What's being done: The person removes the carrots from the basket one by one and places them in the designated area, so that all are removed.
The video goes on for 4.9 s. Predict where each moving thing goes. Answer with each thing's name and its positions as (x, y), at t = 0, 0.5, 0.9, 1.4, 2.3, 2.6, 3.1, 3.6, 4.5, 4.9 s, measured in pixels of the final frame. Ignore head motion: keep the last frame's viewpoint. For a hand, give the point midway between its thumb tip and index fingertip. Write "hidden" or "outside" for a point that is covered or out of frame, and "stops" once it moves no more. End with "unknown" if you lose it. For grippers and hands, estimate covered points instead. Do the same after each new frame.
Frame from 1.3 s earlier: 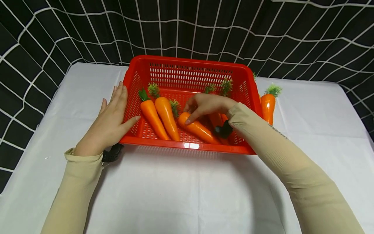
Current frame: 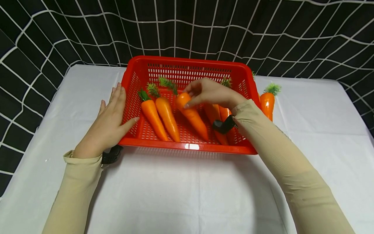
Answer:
glossy orange carrot with feathery top: (192, 116) (196, 102) (210, 94) (223, 85) (260, 87) (272, 85) (283, 84) (290, 82) (310, 88) (305, 97)
right hand: (192, 103) (201, 90) (217, 81) (232, 74) (272, 78) (283, 77) (295, 76) (301, 75) (322, 78) (314, 87)

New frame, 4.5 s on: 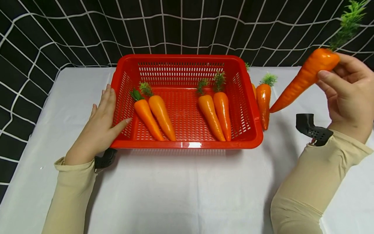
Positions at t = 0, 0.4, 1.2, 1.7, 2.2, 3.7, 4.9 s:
glossy orange carrot with feathery top: (305, 78) (300, 87) (280, 103) (276, 105) stops
right hand: (318, 67) (310, 76) (285, 91) (280, 96) (282, 96) (292, 86) (249, 71)

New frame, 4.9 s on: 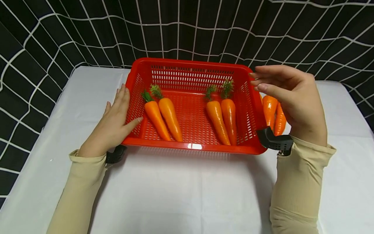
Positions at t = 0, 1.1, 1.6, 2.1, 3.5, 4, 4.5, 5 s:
light orange carrot with feathery top: (170, 118) (170, 118) (170, 118) (169, 119) (167, 113) (170, 99) (193, 97) (214, 98)
right hand: (260, 80) (180, 91) (182, 99) (180, 109) (175, 108) (178, 95) (201, 92) (221, 95)

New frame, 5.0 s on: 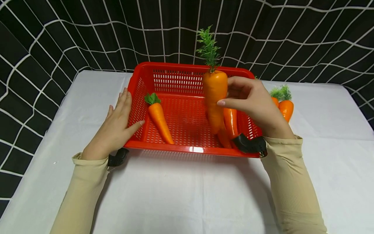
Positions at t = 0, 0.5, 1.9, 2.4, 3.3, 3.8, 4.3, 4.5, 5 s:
light orange carrot with feathery top: (215, 101) (240, 104) (303, 86) (312, 86) (327, 86) (330, 89) (328, 94) (326, 98) (318, 106)
right hand: (222, 97) (244, 99) (304, 85) (313, 85) (329, 86) (329, 89) (329, 93) (327, 95) (318, 104)

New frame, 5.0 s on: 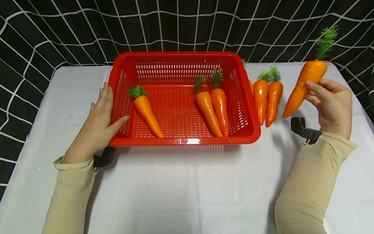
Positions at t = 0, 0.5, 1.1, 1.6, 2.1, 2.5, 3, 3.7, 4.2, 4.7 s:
light orange carrot with feathery top: (304, 87) (289, 100) (287, 101) stops
right hand: (304, 85) (291, 97) (289, 101) (292, 101) (300, 98) (306, 82) (286, 56) (191, 56) (164, 89) (163, 102)

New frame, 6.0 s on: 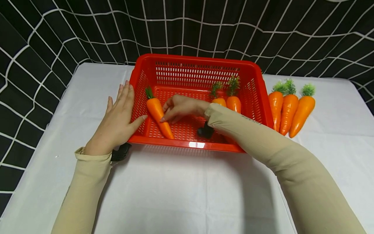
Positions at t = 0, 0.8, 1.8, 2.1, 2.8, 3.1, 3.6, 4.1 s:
smooth orange carrot with broad dark leaves: (159, 117) (154, 117) (191, 96) (204, 88) (236, 98) (244, 93) (280, 82) (312, 78)
right hand: (172, 118) (171, 125) (200, 105) (210, 101) (234, 108) (242, 106) (271, 95) (298, 90)

